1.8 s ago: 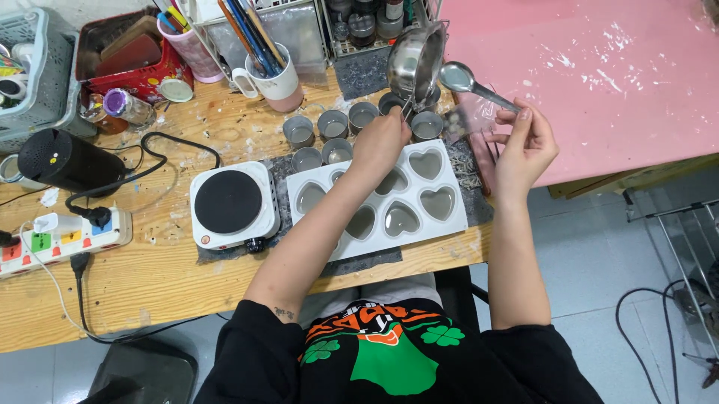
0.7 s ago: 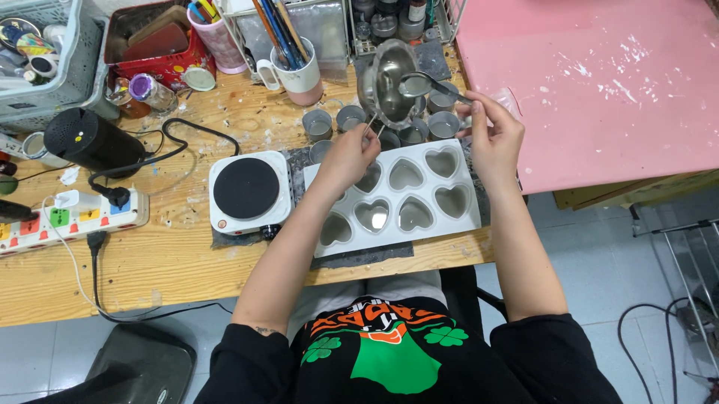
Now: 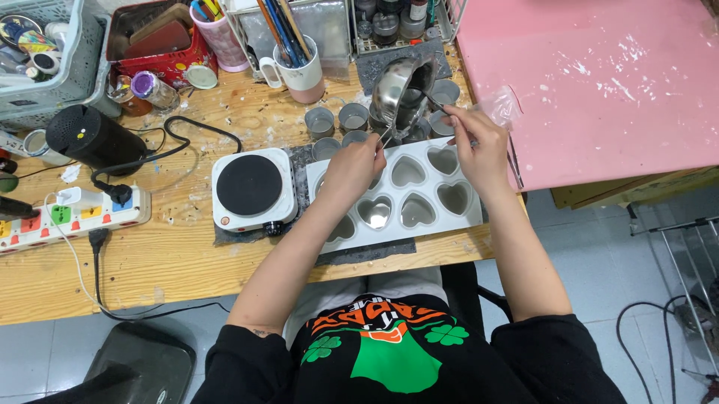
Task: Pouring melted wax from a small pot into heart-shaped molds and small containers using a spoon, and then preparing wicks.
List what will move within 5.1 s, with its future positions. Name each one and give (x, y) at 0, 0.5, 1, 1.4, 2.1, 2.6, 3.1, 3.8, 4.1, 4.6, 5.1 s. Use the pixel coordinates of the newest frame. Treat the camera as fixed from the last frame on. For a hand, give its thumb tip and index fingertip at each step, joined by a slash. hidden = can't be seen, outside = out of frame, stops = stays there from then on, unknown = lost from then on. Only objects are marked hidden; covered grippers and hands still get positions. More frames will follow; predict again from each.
small steel melting pot with wire handle: (401, 93) (376, 81) (330, 76) (325, 73) (334, 75) (298, 96) (311, 118) (324, 120) (330, 120) (322, 128) (294, 129)
metal spoon: (428, 101) (422, 92) (369, 84) (356, 88) (356, 88) (341, 100) (341, 120) (358, 122) (364, 125) (361, 123) (346, 128)
left hand: (379, 154)/(374, 151) (370, 145)/(368, 148) (331, 141)/(328, 147) (324, 144)/(319, 140) (329, 143)/(323, 140) (299, 163)/(295, 164) (302, 185)/(292, 187) (295, 200)/(295, 194) (297, 196)/(296, 195) (297, 205)/(297, 199) (300, 196)/(299, 200)
right hand: (455, 119)/(445, 106) (467, 108)/(458, 97) (410, 92)/(398, 82) (389, 94)/(378, 85) (385, 93)/(376, 85) (375, 101)/(366, 95) (371, 127)/(360, 119) (379, 134)/(368, 124) (382, 138)/(371, 125) (386, 140)/(376, 129) (386, 140)/(375, 129)

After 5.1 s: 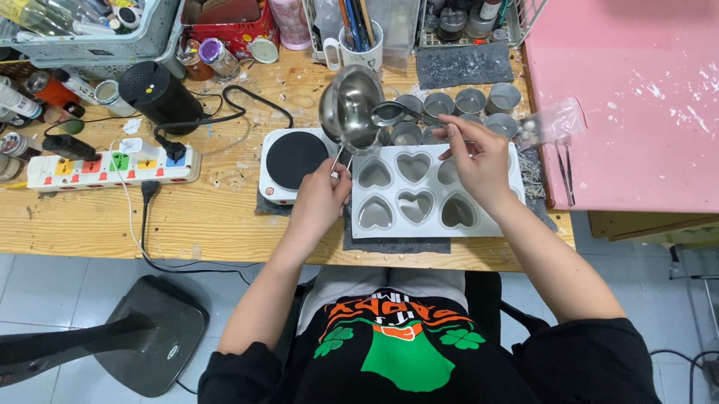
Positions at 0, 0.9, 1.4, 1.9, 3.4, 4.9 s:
small steel melting pot with wire handle: (352, 108) (286, 147) (290, 150) stops
metal spoon: (406, 113) (316, 150) (311, 162) stops
left hand: (350, 174)/(347, 177) (295, 209)/(293, 202) (273, 211)/(286, 201) (282, 220)/(294, 209) (230, 220)/(273, 230) (348, 227)/(352, 232)
right hand: (448, 129)/(438, 117) (342, 165)/(329, 152) (348, 179)/(343, 147) (410, 242)/(402, 223) (557, 202)/(559, 197) (530, 214)/(530, 212)

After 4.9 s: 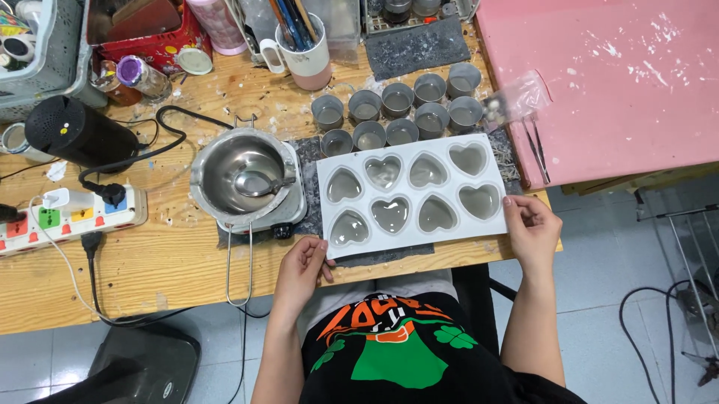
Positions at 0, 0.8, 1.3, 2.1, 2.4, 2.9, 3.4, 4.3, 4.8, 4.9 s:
left hand: (324, 245)/(329, 249) (321, 250)/(326, 254) (317, 250)/(317, 255) (426, 184)/(407, 159) (424, 177)/(400, 159) (424, 175)/(399, 162) (422, 174)/(397, 159) (427, 175)/(402, 157) stops
right hand: (508, 200)/(507, 198) (502, 205)/(502, 203) (515, 178)/(518, 173) (453, 124)/(466, 99) (405, 142)/(419, 111) (399, 144)/(408, 112) (431, 114)/(445, 94) (453, 94)/(482, 63) (453, 97)/(472, 69) (452, 97)/(474, 70)

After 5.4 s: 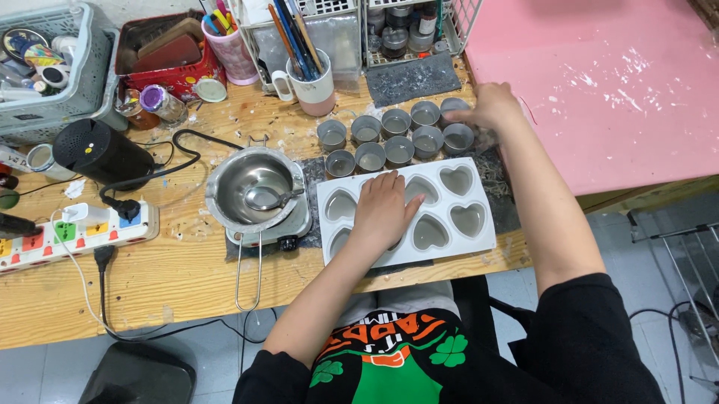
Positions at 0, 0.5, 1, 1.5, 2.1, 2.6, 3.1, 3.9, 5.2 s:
left hand: (422, 198)/(399, 178) (439, 248)/(438, 239) (463, 277)/(463, 271) (459, 293)/(460, 285) (474, 296)/(476, 290) (504, 240)/(497, 216) (494, 222)/(484, 212) (509, 190)/(504, 174) (503, 192)/(503, 185)
right hand: (447, 124)/(477, 99) (510, 188)/(515, 178) (495, 178)/(499, 166) (491, 176)/(496, 170) (504, 172)/(509, 168) (507, 171)/(518, 161) (516, 168)/(517, 163) (518, 178)/(525, 177) (522, 176)/(528, 169)

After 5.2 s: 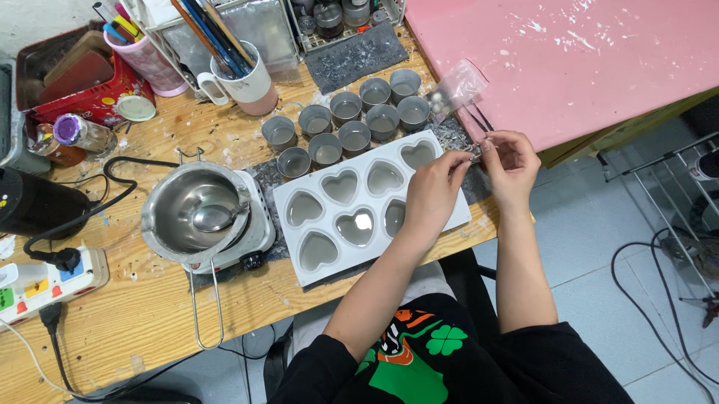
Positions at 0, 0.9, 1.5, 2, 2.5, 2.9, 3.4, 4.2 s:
short candle wick with metal tab: (476, 149) (483, 173) (436, 214) (370, 244) (364, 247) (363, 249) (366, 248) (367, 242)
left hand: (468, 164)/(467, 156) (479, 179)/(481, 157) (427, 224)/(428, 207) (362, 254)/(361, 239) (357, 257)/(354, 242) (358, 257)/(352, 245) (359, 257)/(354, 245) (361, 250)/(354, 237)
right hand: (486, 143)/(491, 134) (487, 180)/(490, 176) (445, 216)/(448, 209) (381, 248)/(379, 236) (376, 252)/(373, 238) (376, 252)/(373, 242) (378, 250)/(375, 238) (380, 245)/(377, 235)

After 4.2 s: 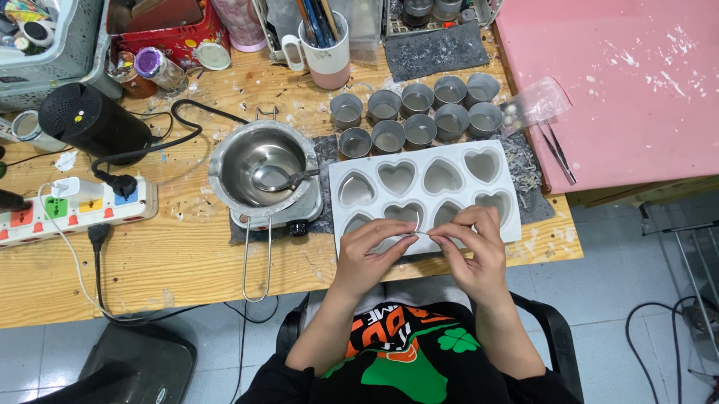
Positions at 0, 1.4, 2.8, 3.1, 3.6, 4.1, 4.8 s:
short candle wick with metal tab: (422, 233) (453, 215) (530, 202) (529, 195) (531, 197) (538, 196) (537, 201)
left hand: (414, 240)/(411, 226) (407, 220)/(407, 204) (418, 166)/(418, 157) (418, 148)/(423, 147) (431, 144)/(431, 142) (440, 145)/(435, 143) (440, 159)/(439, 149)
right hand: (434, 240)/(435, 229) (461, 220)/(466, 209) (537, 204)/(538, 200) (536, 198)/(542, 198) (537, 200)/(541, 200) (542, 202)/(547, 202) (541, 207)/(546, 207)

